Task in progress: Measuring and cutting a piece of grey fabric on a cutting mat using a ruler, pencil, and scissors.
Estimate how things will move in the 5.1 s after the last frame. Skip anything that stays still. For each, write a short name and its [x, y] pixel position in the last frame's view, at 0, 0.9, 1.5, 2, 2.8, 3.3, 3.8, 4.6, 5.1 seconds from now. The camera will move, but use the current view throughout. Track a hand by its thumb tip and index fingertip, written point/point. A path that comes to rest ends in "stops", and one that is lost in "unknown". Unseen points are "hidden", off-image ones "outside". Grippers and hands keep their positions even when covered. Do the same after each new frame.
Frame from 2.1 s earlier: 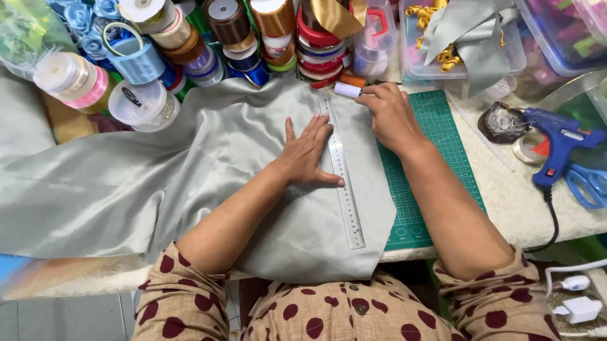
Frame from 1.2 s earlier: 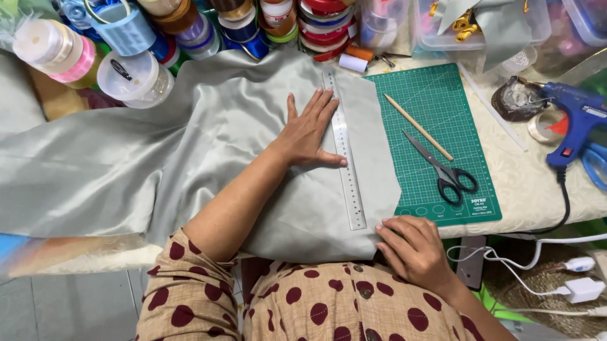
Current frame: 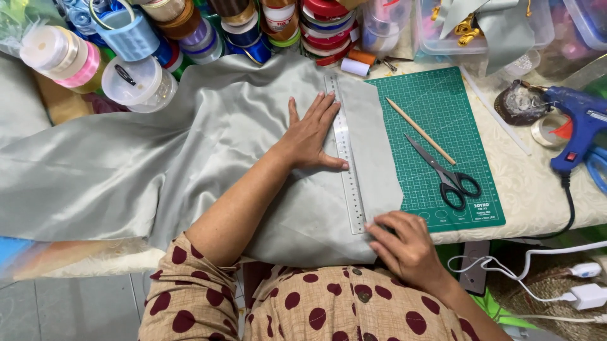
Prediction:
wooden pencil: [420, 131] [431, 66] [376, 76] [366, 84] [366, 119] [381, 189] [378, 149] [357, 35] [400, 69]
right hand: [371, 243]/[370, 226] [434, 70]/[428, 49] [366, 71]/[364, 71] [355, 81]/[352, 77] [353, 114]/[352, 111] [366, 180]/[363, 179] [364, 152]/[374, 165] [348, 39]/[352, 50] [382, 64]/[378, 61]

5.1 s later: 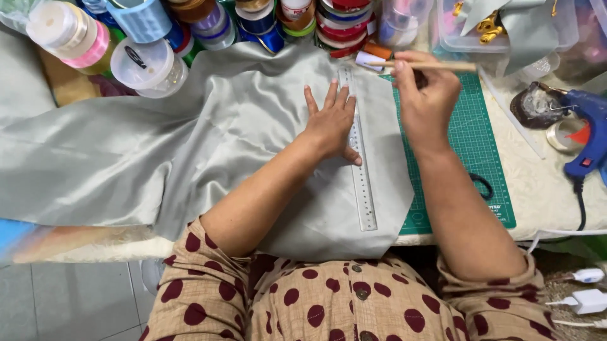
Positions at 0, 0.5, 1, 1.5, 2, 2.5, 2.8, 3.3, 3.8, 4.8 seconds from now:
metal ruler: [357, 147] [354, 146] [356, 170] [361, 179] stops
wooden pencil: [417, 65] [430, 212] [436, 219] [435, 220] [434, 219] [433, 219] [432, 219] [432, 220] [433, 221] [425, 241]
left hand: [359, 166]/[350, 96] [361, 184]/[354, 133] [367, 217]/[355, 156] [374, 228]/[363, 162] [374, 230]/[363, 162] [374, 230]/[364, 163] [374, 229]/[364, 163] [374, 229]/[363, 163] [374, 230]/[363, 163] [373, 236]/[363, 165]
right hand: [399, 59]/[395, 56] [415, 201]/[413, 196] [422, 209]/[421, 205] [422, 210]/[422, 205] [423, 210]/[421, 205] [421, 210]/[420, 205] [420, 210]/[419, 205] [420, 210]/[418, 205] [421, 211]/[419, 205] [406, 231]/[405, 227]

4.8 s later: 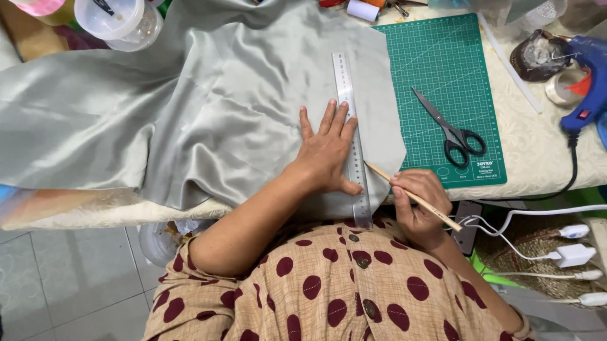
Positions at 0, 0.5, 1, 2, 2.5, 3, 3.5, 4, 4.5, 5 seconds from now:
grey satin fabric: [214, 102] [214, 102] [214, 102] [207, 120] [211, 119] [215, 118] [218, 114] [216, 116] [212, 118] [211, 118]
metal ruler: [352, 139] [352, 139] [352, 139] [329, 135] [335, 138] [353, 132] stops
wooden pencil: [413, 195] [451, 224] [417, 208] [409, 185] [384, 110] [405, 119] [390, 98] [407, 102] [384, 186] [383, 188]
left hand: [362, 195]/[353, 122] [363, 197]/[353, 122] [363, 197]/[353, 121] [342, 190]/[326, 113] [343, 137]/[324, 66] [357, 120]/[342, 55] [351, 55]/[340, 29] [328, 66]/[329, 32] [258, 179]/[225, 127] [271, 178]/[232, 116]
right hand: [393, 186]/[393, 183] [427, 219]/[418, 216] [396, 197]/[394, 196] [393, 183]/[395, 169] [369, 124]/[370, 99] [387, 128]/[391, 109] [373, 113]/[375, 91] [390, 113]/[389, 92] [370, 195]/[358, 180] [372, 195]/[359, 181]

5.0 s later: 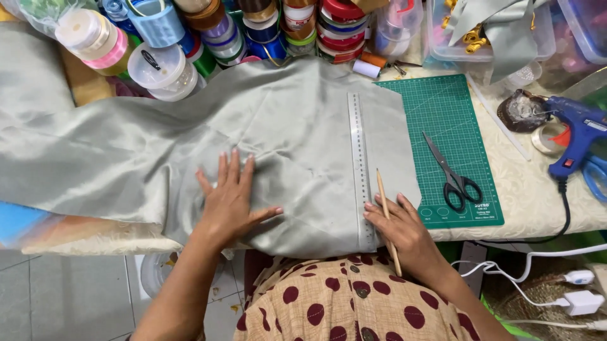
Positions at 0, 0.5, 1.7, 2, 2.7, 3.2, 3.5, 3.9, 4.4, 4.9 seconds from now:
metal ruler: [361, 170] [352, 163] [330, 140] stops
wooden pencil: [389, 223] [374, 209] [424, 197] [426, 195] [382, 111] stops
left hand: [284, 209]/[250, 153] [358, 180]/[361, 134] [340, 165]/[328, 100] stops
right hand: [378, 229]/[366, 215] [362, 215]/[352, 199] [405, 199]/[402, 188] [407, 196]/[402, 184] [373, 117]/[368, 106] stops

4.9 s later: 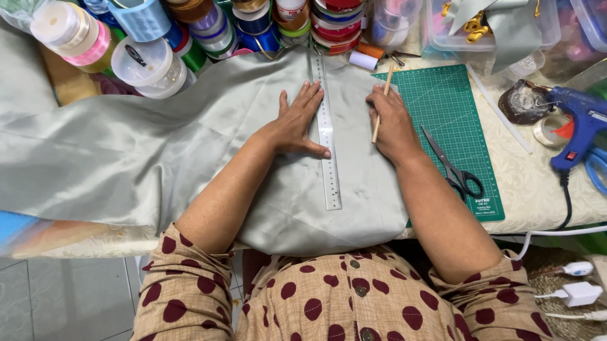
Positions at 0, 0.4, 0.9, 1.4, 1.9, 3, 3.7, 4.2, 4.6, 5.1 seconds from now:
metal ruler: [326, 131] [325, 131] [326, 132] [326, 134] [327, 133] [326, 131] [327, 133] [326, 132] [334, 121] [334, 121]
wooden pencil: [383, 102] [382, 103] [388, 91] [349, 68] [342, 70] [349, 179] [343, 50] [386, 125] [384, 101] [388, 95]
right hand: [371, 111]/[366, 101] [370, 110]/[366, 100] [373, 100]/[387, 68] [346, 66]/[343, 60] [337, 68]/[334, 63] [345, 177]/[346, 180] [342, 41]/[339, 41] [374, 142]/[366, 124] [372, 118]/[368, 101] [373, 114]/[370, 97]

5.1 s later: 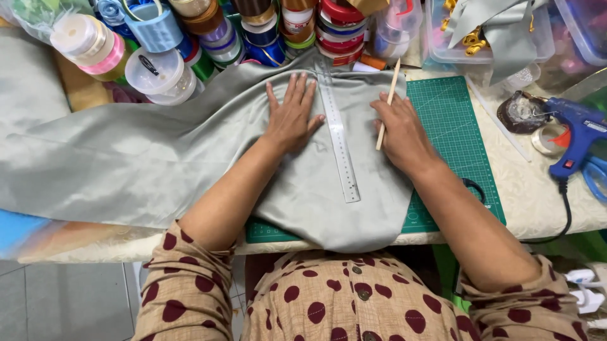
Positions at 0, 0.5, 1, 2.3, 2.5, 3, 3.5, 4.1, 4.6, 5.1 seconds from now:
metal ruler: [337, 129] [337, 129] [342, 129] [346, 159] [347, 159] [346, 169] [352, 179] stops
wooden pencil: [389, 104] [384, 138] [368, 187] [408, 149] [410, 172] [413, 181] [415, 181] [419, 184] [413, 189] [411, 191]
left hand: [325, 116]/[315, 82] [337, 131]/[323, 99] [329, 106]/[323, 85] [341, 145]/[320, 95] [344, 150]/[322, 98] [357, 188]/[341, 133] [362, 201]/[346, 135] [362, 204]/[346, 138] [343, 117]/[341, 95] [355, 129]/[345, 92]
right hand: [375, 122]/[371, 105] [373, 154]/[367, 139] [350, 207]/[346, 186] [393, 164]/[388, 148] [393, 182]/[386, 169] [394, 193]/[390, 180] [396, 193]/[393, 181] [397, 192]/[396, 182] [394, 198]/[390, 190] [394, 197]/[387, 192]

